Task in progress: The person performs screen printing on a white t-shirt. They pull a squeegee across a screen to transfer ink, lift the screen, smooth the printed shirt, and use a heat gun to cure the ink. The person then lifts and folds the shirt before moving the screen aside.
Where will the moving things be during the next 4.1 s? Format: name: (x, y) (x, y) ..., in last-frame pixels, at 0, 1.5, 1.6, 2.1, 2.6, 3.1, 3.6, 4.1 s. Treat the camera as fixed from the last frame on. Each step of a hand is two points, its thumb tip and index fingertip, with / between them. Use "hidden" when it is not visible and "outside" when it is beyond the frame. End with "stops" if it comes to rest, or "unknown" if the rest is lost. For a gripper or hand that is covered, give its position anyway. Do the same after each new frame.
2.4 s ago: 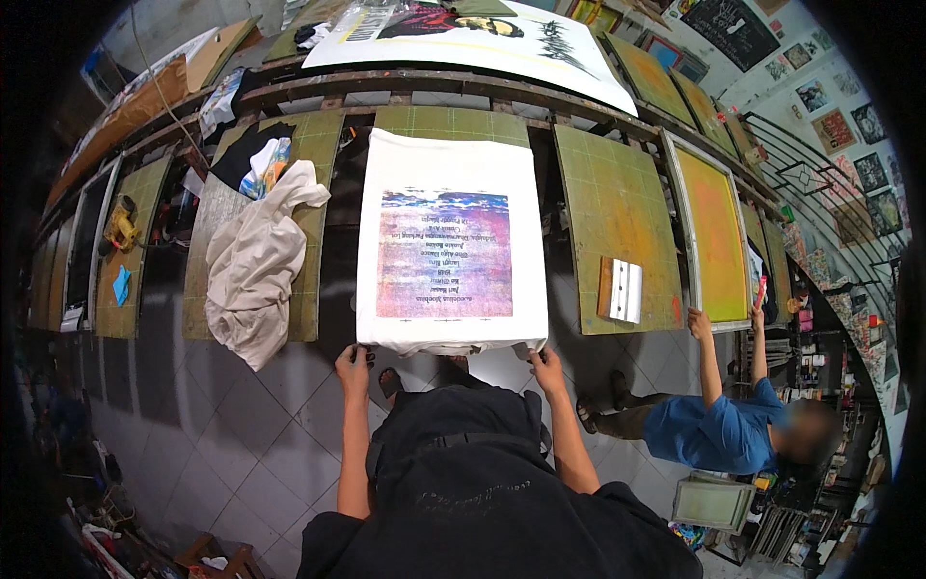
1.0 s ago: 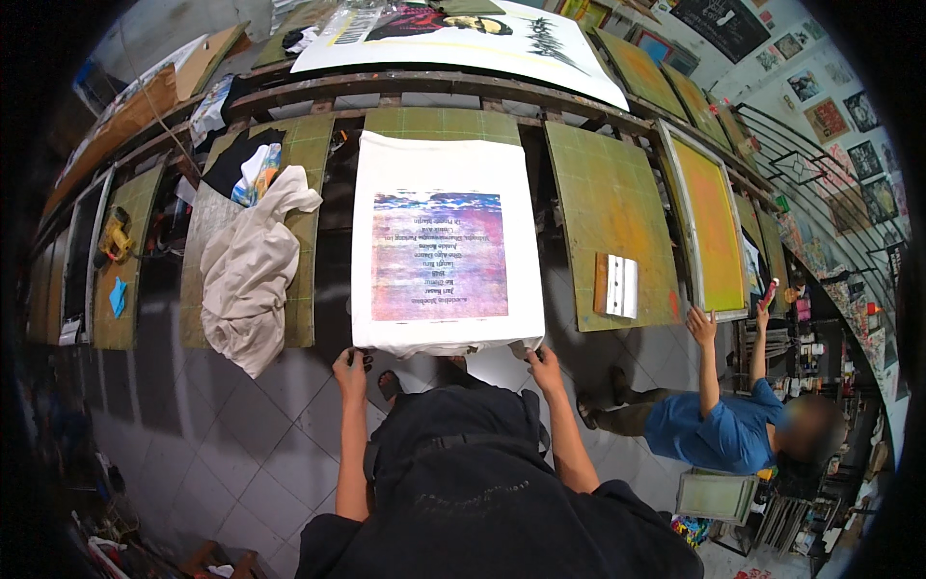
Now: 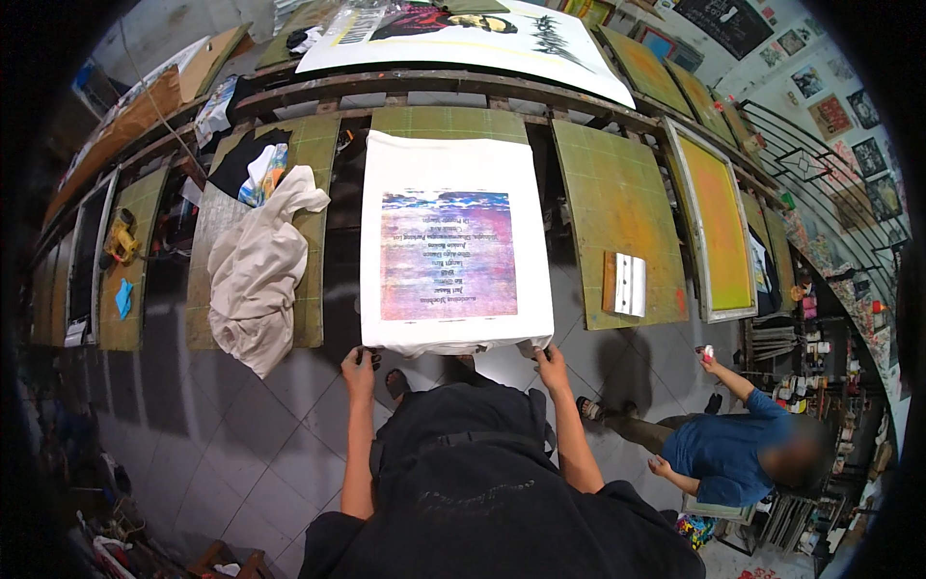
left hand: (366, 350)/(371, 347) (365, 350)/(370, 348) (365, 350)/(370, 349) (362, 348)/(367, 349) (361, 347)/(366, 349) (348, 346)/(350, 347) (341, 345)/(339, 346) (340, 349)/(337, 352)
right hand: (534, 348)/(535, 343) (535, 348)/(536, 345) (534, 349)/(535, 346) (536, 349)/(536, 347) (557, 343)/(555, 342) (565, 344)/(564, 335) (580, 337)/(578, 333) (588, 336)/(584, 333)

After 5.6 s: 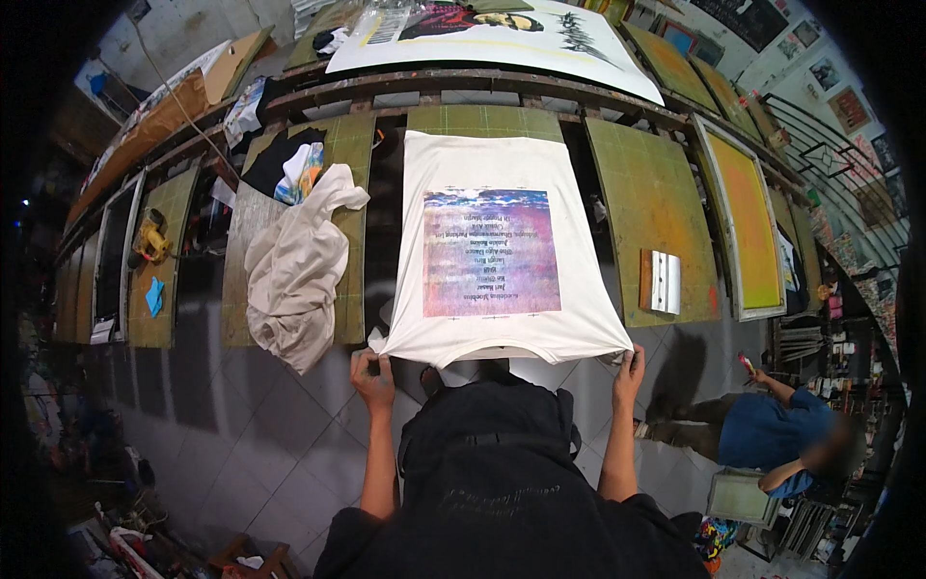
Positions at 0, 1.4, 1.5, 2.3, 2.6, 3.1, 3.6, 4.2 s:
white printed t-shirt: (492, 246) (490, 252) (490, 253) (493, 253) (493, 252) (493, 283) (496, 320) (514, 393)
left hand: (382, 355)/(376, 359) (381, 351)/(380, 346) (380, 351)/(380, 344) (371, 342)/(373, 345) (371, 341)/(373, 348) (376, 381)/(374, 390) (377, 412)/(372, 415) (387, 493)/(376, 481)
right hand: (629, 349)/(624, 346) (605, 349)/(609, 349) (604, 347)/(608, 346) (626, 353)/(624, 346) (628, 353)/(627, 348) (632, 376)/(632, 370) (644, 417)/(645, 409) (676, 421)/(673, 414)

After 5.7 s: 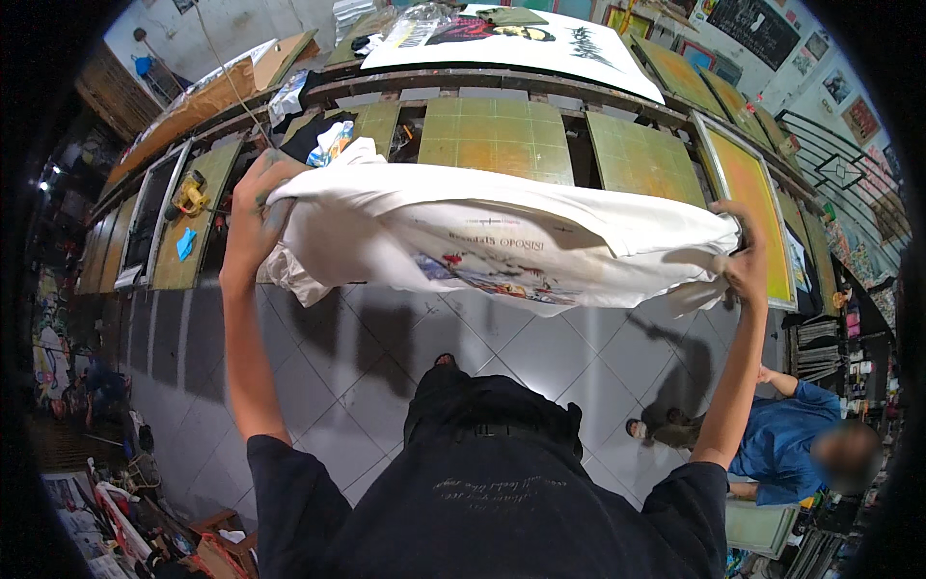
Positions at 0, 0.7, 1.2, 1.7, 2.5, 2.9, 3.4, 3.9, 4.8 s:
white printed t-shirt: (492, 232) (464, 193) (452, 222) (488, 237) (501, 254) (493, 273) (477, 299) (470, 302) (477, 259)
left hand: (294, 195)/(297, 174) (318, 131)/(313, 157) (317, 223)/(306, 206) (308, 228)/(301, 228) (326, 241)/(321, 238) (329, 257)/(322, 255) (329, 272)/(325, 266) (327, 264)/(323, 259) (464, 263)/(462, 216)
right hand: (714, 231)/(713, 211) (694, 185)/(683, 184) (651, 227)/(659, 217) (662, 262)/(665, 255) (668, 267)/(671, 272) (670, 294)/(669, 301) (677, 321)/(675, 326) (680, 321)/(676, 315) (400, 209)/(379, 144)

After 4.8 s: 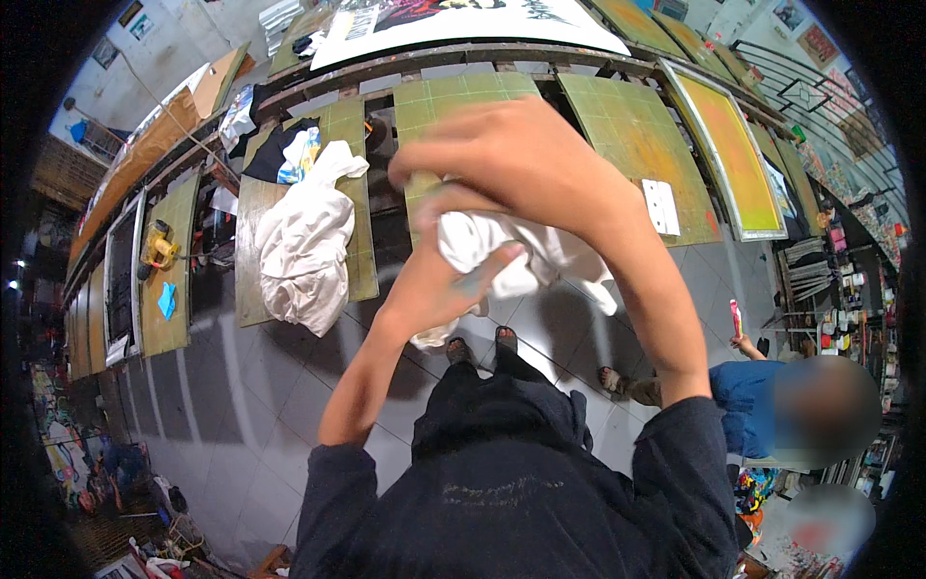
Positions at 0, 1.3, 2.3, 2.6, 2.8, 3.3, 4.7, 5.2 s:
white printed t-shirt: (521, 263) (506, 392) (515, 418) (510, 403) (520, 403) (533, 390) (519, 281) (491, 221)
left hand: (511, 271)/(492, 219) (437, 409)/(444, 378) (477, 419)/(486, 397) (465, 410)/(475, 388) (508, 403)/(512, 385) (441, 393)/(448, 377) (424, 295)/(397, 283) (380, 200)/(372, 189)
right hand: (445, 232)/(402, 159) (542, 365)/(531, 326) (548, 378)/(542, 372) (559, 339)/(543, 328) (509, 400)/(499, 383) (583, 367)/(574, 344) (604, 254)/(615, 234) (580, 174)/(584, 163)

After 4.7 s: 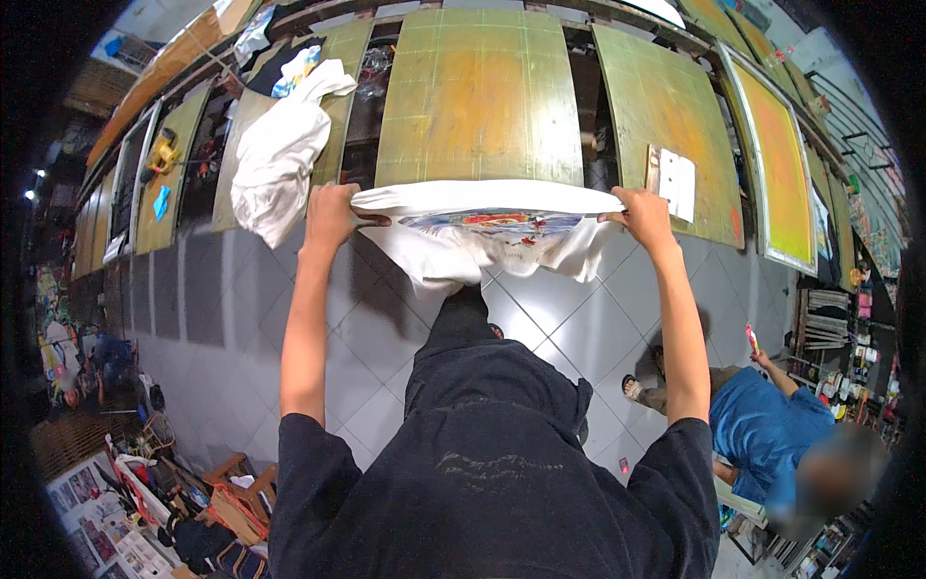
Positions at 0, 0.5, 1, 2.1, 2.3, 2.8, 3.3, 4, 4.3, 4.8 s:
white printed t-shirt: (489, 224) (478, 159) (480, 142) (481, 153) (479, 141) (482, 137) (481, 125) (479, 113) (479, 115) (479, 94)
left hand: (382, 220)/(357, 204) (367, 119)/(360, 107) (392, 71)/(389, 65) (375, 207)/(376, 223) (369, 187)/(368, 211) (368, 191)/(362, 201) (398, 66)/(392, 52) (391, 36)/(393, 28) (393, 33)/(385, 29) (425, 62)/(422, 39)
right hand: (600, 220)/(619, 201) (598, 129)/(604, 118) (592, 93)/(596, 87) (590, 216)/(586, 226) (591, 216)/(577, 226) (596, 222)/(599, 225) (583, 85)/(588, 77) (576, 41)/(577, 41) (580, 41)/(584, 44) (543, 77)/(551, 52)

